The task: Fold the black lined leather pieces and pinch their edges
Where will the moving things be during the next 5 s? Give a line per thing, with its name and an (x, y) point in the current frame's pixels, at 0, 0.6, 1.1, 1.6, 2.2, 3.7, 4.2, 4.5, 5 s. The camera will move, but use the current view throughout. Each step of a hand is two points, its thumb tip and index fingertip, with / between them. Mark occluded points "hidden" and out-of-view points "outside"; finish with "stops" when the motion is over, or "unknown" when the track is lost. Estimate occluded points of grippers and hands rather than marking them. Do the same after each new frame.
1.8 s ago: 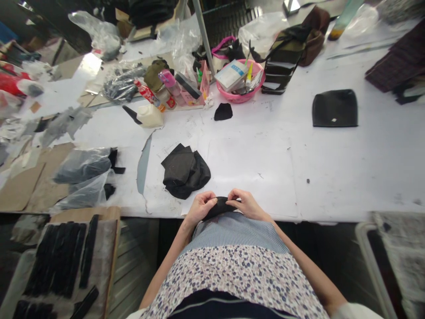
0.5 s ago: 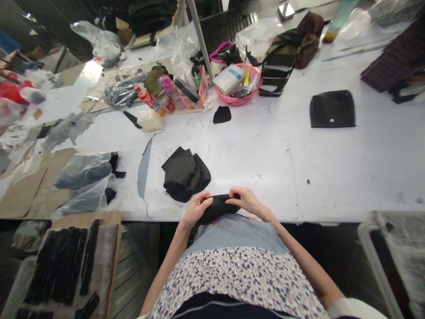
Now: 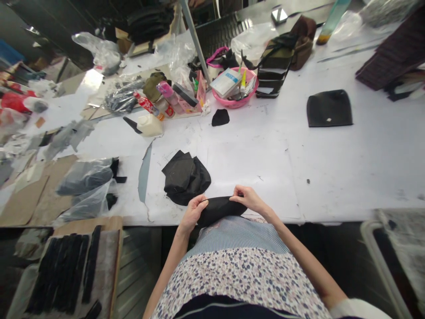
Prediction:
black lined leather piece: (220, 209) (222, 205) (225, 201) (229, 202) (228, 206) (183, 175) stops
black lined leather piece with metal logo: (329, 109) (329, 109) (329, 109) (329, 109) (329, 109) (332, 106) (254, 163) (246, 182) (215, 191)
left hand: (208, 200)/(203, 208) (203, 198)/(198, 207) (207, 197)/(205, 205) (224, 193)/(218, 201) (232, 193)/(227, 198) (225, 198)/(223, 202) (253, 191)/(250, 181) (237, 189)/(238, 185) (208, 194)/(210, 189)
right hand: (231, 198)/(236, 198) (242, 183)/(242, 192) (245, 179)/(246, 190) (242, 179)/(246, 191) (233, 184)/(237, 196) (319, 126)/(317, 127) (249, 186)/(246, 184) (245, 178)/(241, 169) (237, 181)/(239, 176)

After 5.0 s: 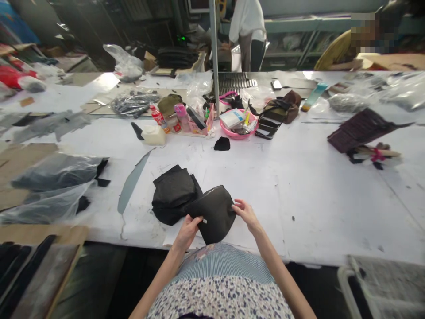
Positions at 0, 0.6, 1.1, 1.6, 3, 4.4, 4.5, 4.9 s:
black lined leather piece with metal logo: (212, 214) (198, 227) (199, 238) (187, 250) (179, 240) (205, 229) (206, 229) (209, 227)
left hand: (203, 216)/(204, 210) (190, 217)/(190, 208) (192, 223)/(193, 216) (205, 231)/(204, 214) (178, 208)/(176, 217) (178, 211)/(177, 212) (177, 211)/(177, 213) (178, 213)/(177, 216)
right hand: (232, 206)/(233, 202) (232, 214)/(229, 210) (224, 217)/(222, 211) (233, 227)/(237, 224) (233, 204)/(223, 200) (228, 205)/(228, 208) stops

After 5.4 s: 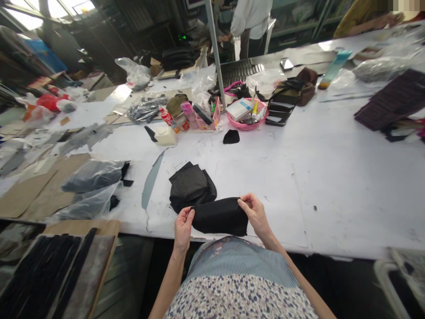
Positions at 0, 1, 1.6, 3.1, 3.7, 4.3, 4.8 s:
black lined leather piece with metal logo: (219, 216) (228, 220) (230, 224) (235, 230) (233, 232) (227, 229) (228, 229)
left hand: (193, 211)/(192, 209) (220, 217)/(220, 221) (225, 217)/(225, 225) (231, 223)/(230, 226) (232, 227)/(232, 224) (223, 224)/(224, 227) (226, 222)/(228, 226)
right hand: (239, 200)/(242, 202) (235, 209)/(236, 210) (227, 218)/(232, 219) (232, 221)/(232, 215) (226, 221)/(231, 215) (229, 231)/(230, 223) (232, 221)/(233, 223)

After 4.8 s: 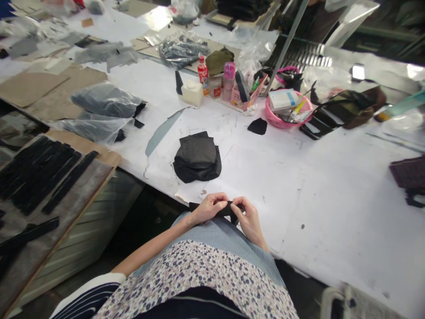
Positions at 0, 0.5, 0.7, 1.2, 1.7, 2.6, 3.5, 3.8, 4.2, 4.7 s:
black lined leather piece with metal logo: (226, 210) (223, 206) (221, 202) (220, 201) (220, 201) (221, 204) (226, 208) (226, 208) (228, 209) (230, 212)
left hand: (227, 204)/(227, 207) (225, 199)/(220, 202) (217, 191)/(213, 195) (213, 188)/(209, 191) (212, 189)/(208, 191) (214, 196)/(215, 192) (231, 198)/(226, 203) (231, 201)/(226, 203) (230, 202)/(225, 202) (230, 206)/(226, 207)
right hand: (233, 205)/(234, 207) (233, 203)/(236, 205) (240, 203)/(239, 203) (243, 200)/(240, 207) (242, 198)/(242, 203) (234, 200)/(237, 205) (230, 205)/(233, 207) (231, 205)/(233, 207) (232, 203)/(234, 201) (233, 204)/(232, 198)

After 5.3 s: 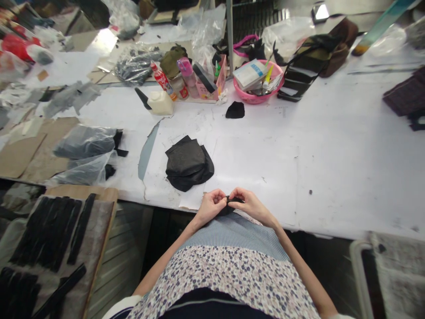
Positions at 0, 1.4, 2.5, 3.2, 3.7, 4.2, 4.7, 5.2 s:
black lined leather piece with metal logo: (226, 207) (224, 206) (219, 204) (217, 201) (217, 201) (220, 200) stops
left hand: (228, 200)/(226, 201) (227, 202)/(225, 201) (220, 195)/(215, 200) (212, 190)/(207, 196) (214, 191)/(212, 195) (209, 187)/(203, 193) (208, 187)/(202, 192) (205, 185)/(198, 192)
right hand: (229, 204)/(231, 200) (229, 198)/(234, 201) (223, 196)/(228, 200) (227, 194)/(236, 199) (226, 193)/(229, 197) (236, 191)/(242, 195) (238, 184)/(244, 189) (246, 183)/(240, 188)

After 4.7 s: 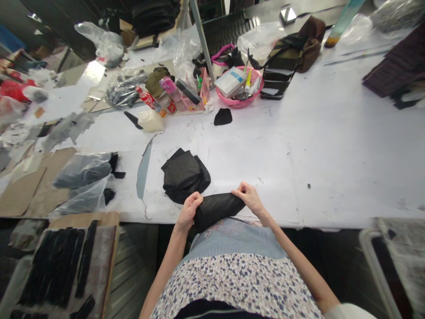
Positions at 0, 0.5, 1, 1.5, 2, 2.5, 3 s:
black lined leather piece with metal logo: (218, 209) (217, 207) (223, 203) (228, 197) (228, 204) stops
left hand: (203, 198)/(198, 204) (200, 196)/(194, 204) (204, 197)/(200, 204) (222, 197)/(221, 194) (225, 199)/(221, 197) (223, 198)/(223, 199) (231, 194)/(227, 196)
right hand: (232, 190)/(240, 194) (240, 187)/(235, 193) (244, 183)/(241, 192) (241, 183)/(241, 194) (239, 185)/(241, 196) (239, 186)/(240, 197) (233, 186)/(236, 197)

